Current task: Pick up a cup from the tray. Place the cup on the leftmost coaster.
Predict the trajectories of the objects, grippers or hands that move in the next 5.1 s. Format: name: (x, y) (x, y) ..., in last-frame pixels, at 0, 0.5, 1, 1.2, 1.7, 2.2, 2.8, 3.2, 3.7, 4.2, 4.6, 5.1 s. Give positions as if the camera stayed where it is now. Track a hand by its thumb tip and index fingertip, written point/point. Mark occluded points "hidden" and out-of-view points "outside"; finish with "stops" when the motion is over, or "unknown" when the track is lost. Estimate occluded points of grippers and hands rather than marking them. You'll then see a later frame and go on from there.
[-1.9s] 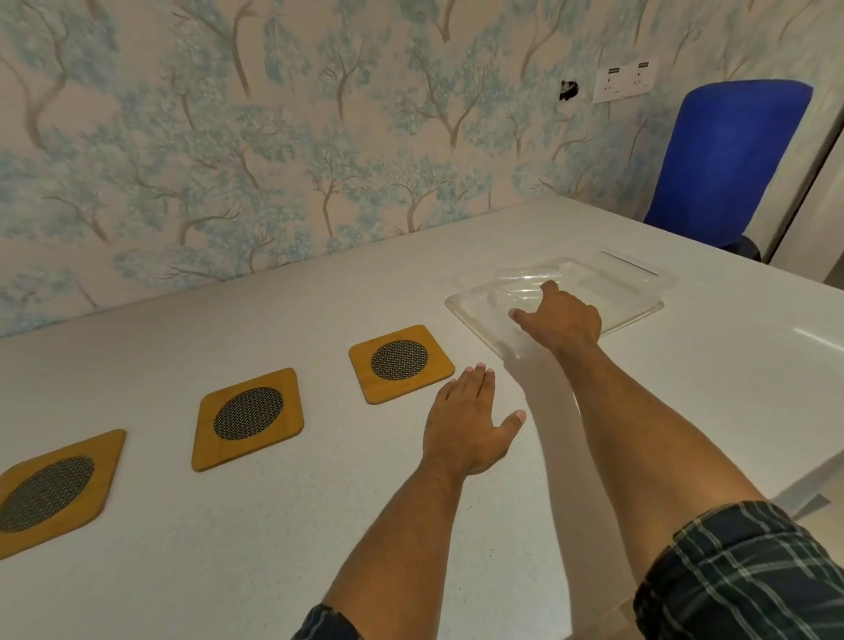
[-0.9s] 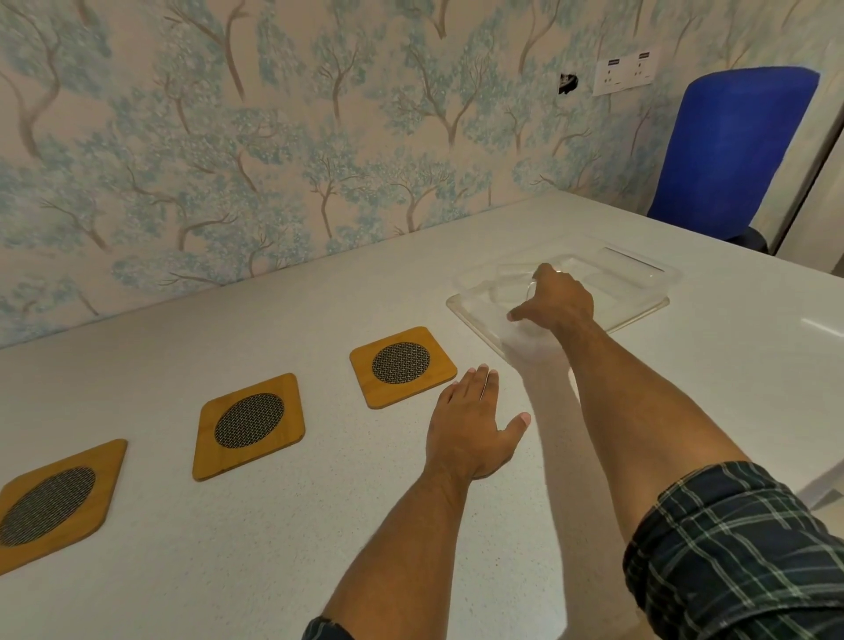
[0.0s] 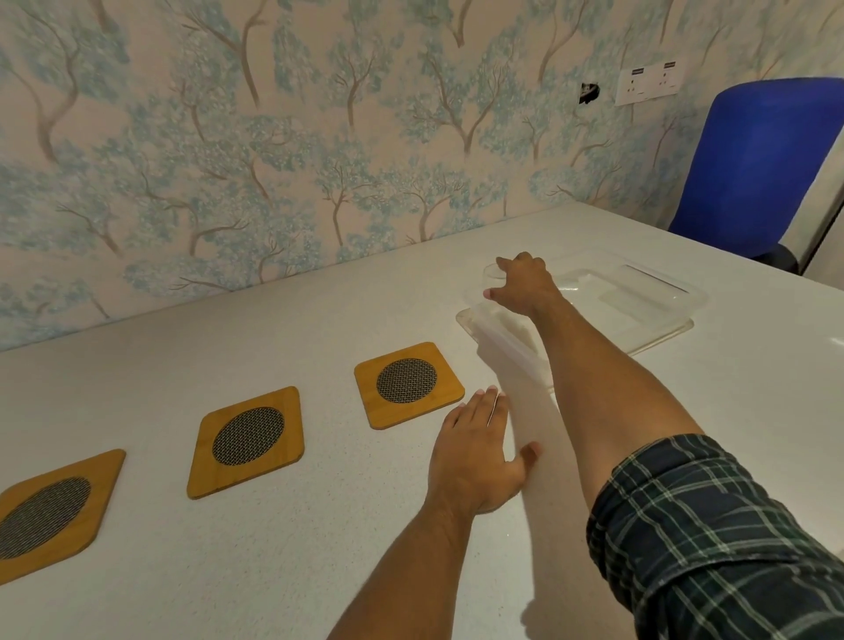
clear plastic cup: (537, 301) (537, 301) (547, 300) (554, 302) (560, 298) (576, 293) (554, 276) (551, 283) stops
clear plastic cup: (654, 286) (654, 286) (654, 286) (654, 286) (654, 286) (654, 286) (654, 286) (654, 286) (665, 291) (640, 284) (629, 271) (603, 270)
right hand: (485, 291)/(501, 260) (554, 300)/(555, 270) (560, 324)/(580, 286) (562, 329)/(586, 290) (553, 302)/(585, 272) (559, 316)/(596, 287) (534, 300)/(578, 283) (534, 312)/(575, 286) (604, 294)/(629, 273) (632, 312)/(656, 299) (612, 271)/(653, 247) (605, 261)/(620, 240)

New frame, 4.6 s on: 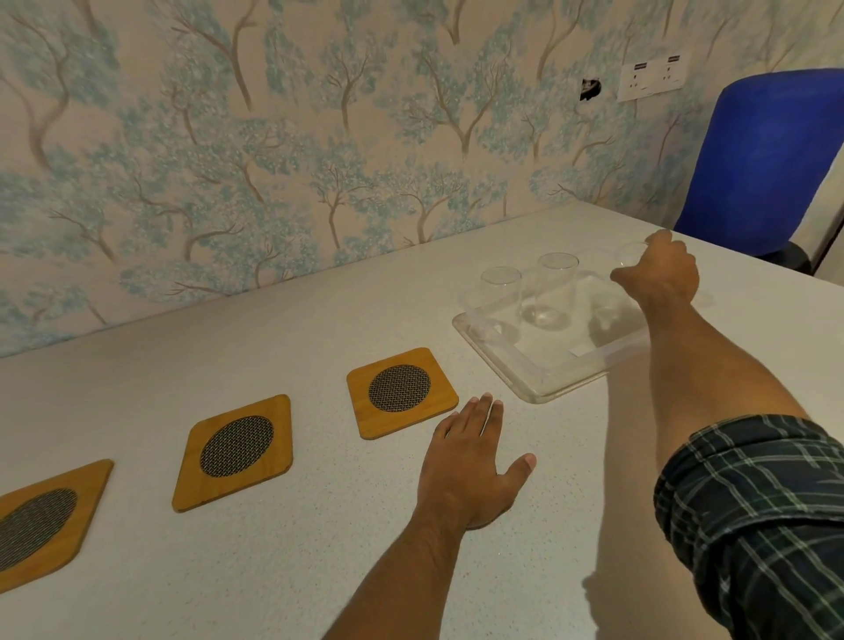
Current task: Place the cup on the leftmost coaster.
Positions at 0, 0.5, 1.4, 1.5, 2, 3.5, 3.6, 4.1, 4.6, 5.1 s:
clear plastic cup: (500, 301) (500, 301) (500, 301) (500, 301) (500, 301) (390, 283) (336, 313) (101, 440) outside outside
clear plastic cup: (629, 273) (602, 273) (599, 280) stops
left hand: (529, 453)/(495, 397) (530, 454)/(495, 398) (526, 452)/(493, 397) (526, 452)/(491, 399) (475, 473)/(443, 420) (315, 517)/(280, 458) (272, 534)/(232, 475) (70, 622)/(19, 575) (42, 639)/outside outside
right hand: (612, 273)/(654, 248) (605, 263)/(620, 241) (606, 238)/(623, 217) (583, 227)/(594, 217) (485, 277)/(505, 253) (361, 285)/(401, 244) (311, 313)/(350, 269) (42, 444)/(98, 373) outside outside

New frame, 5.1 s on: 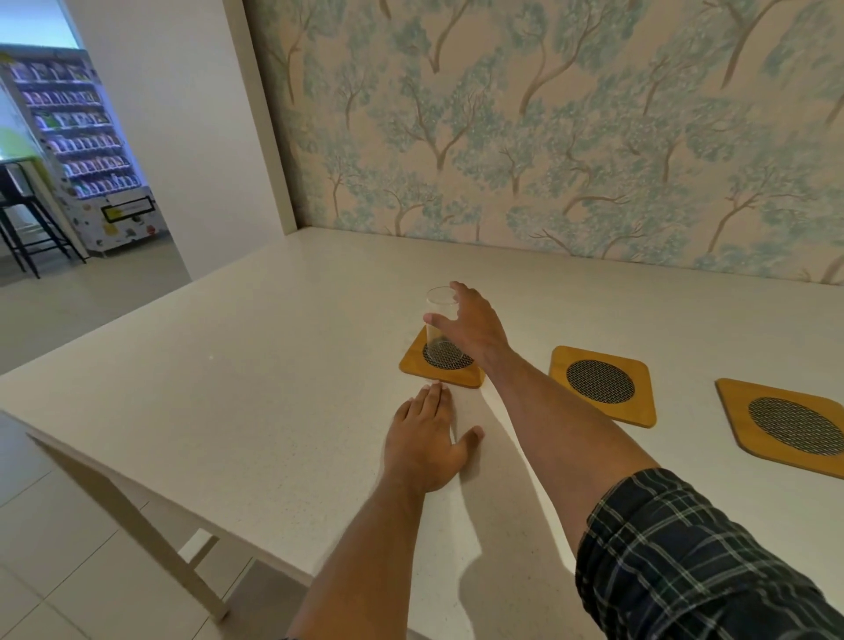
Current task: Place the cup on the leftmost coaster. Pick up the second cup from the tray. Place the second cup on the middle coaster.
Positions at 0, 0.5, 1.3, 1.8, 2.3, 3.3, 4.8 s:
clear plastic cup: outside outside outside outside outside outside (697, 362)
left hand: (481, 423)/(443, 381) (481, 423)/(443, 382) (747, 491)/(733, 442) outside outside outside (660, 482)/(612, 421)
right hand: (425, 314)/(453, 283) (429, 318)/(460, 278) (797, 368)/(806, 377) outside outside outside (675, 354)/(710, 330)

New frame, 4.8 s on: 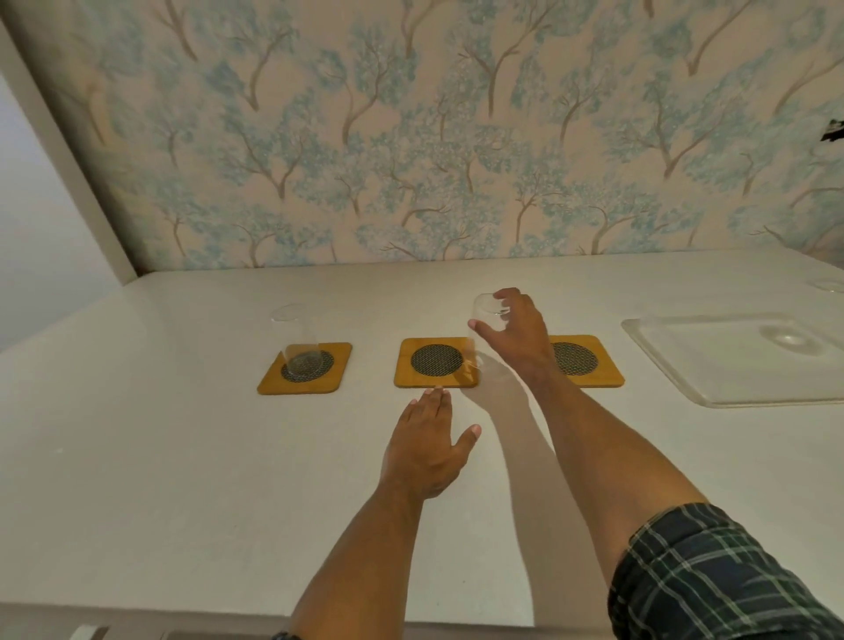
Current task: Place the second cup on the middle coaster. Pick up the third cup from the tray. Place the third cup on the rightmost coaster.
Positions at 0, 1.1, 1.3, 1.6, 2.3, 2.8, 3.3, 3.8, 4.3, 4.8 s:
clear plastic cup: (489, 327) (432, 334) stops
clear plastic cup: (812, 315) (812, 315) (812, 315) (812, 315) (812, 315) (812, 315) (812, 315) (805, 314) (778, 287) (640, 311)
left hand: (473, 424)/(440, 388) (457, 434)/(427, 412) (452, 417)/(431, 408) (520, 409)/(503, 384) (703, 443)/(675, 391) (731, 430)/(694, 377) (728, 430)/(687, 379) (729, 432)/(687, 382) (694, 429)/(660, 386) (627, 428)/(596, 386)
right hand: (469, 324)/(491, 301) (418, 331)/(438, 300) (439, 321)/(464, 294) (534, 314)/(549, 302) (750, 340)/(769, 327) (824, 329)/outside (790, 303)/(841, 278) (792, 304)/(835, 287) (759, 270)/(793, 252) (623, 298)/(644, 282)

